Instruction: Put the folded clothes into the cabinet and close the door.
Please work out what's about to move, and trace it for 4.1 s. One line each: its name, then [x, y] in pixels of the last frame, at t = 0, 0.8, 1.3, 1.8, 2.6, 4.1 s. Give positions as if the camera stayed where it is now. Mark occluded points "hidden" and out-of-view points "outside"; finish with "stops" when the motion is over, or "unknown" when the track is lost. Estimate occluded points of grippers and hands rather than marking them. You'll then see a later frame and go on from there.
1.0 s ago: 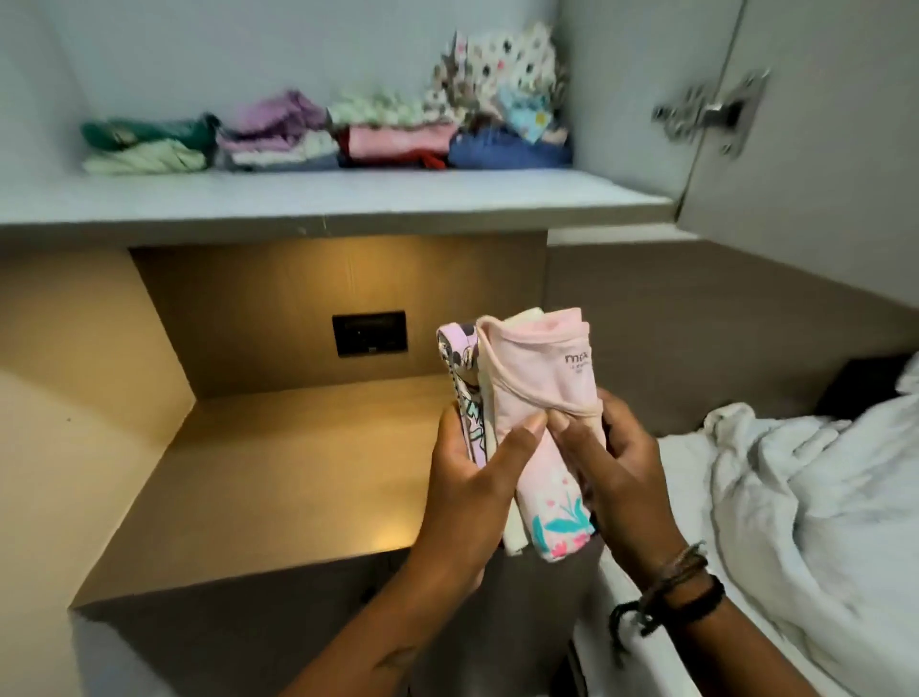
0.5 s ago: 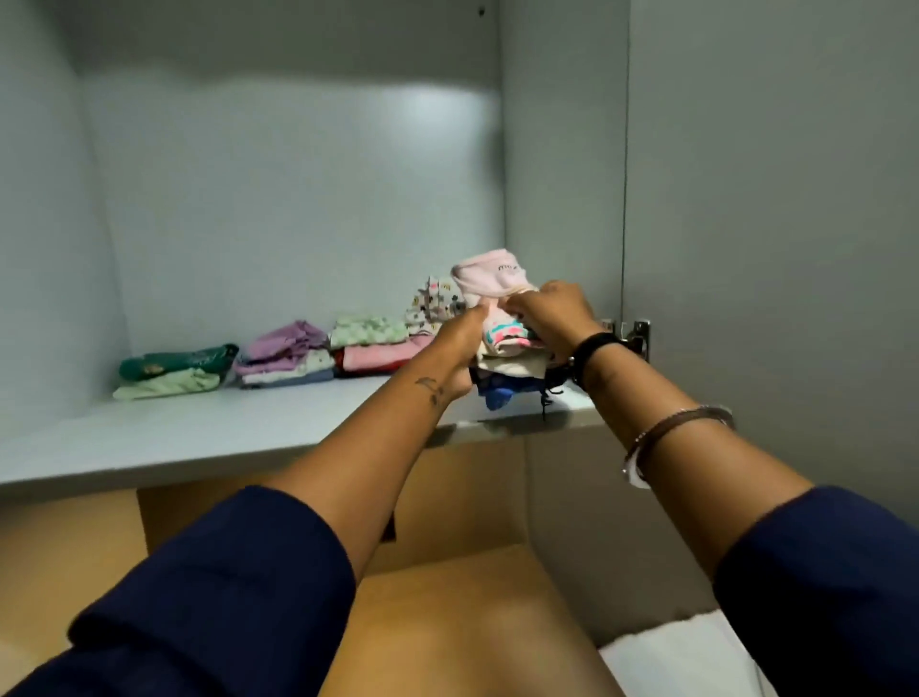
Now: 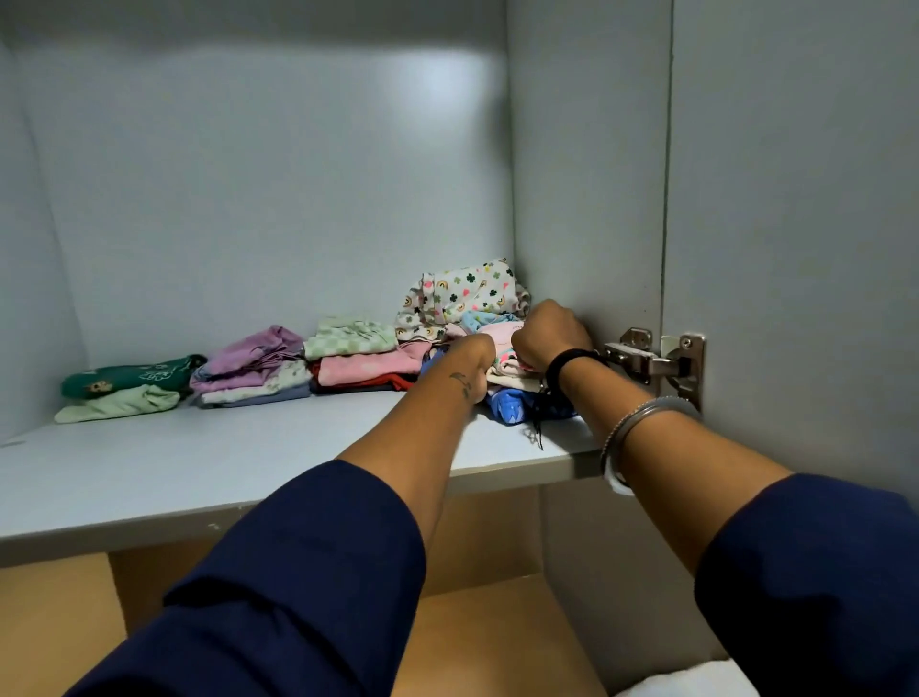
brown cabinet door with black handle: [801, 244] [801, 244] [801, 244] [801, 244] [801, 244] outside

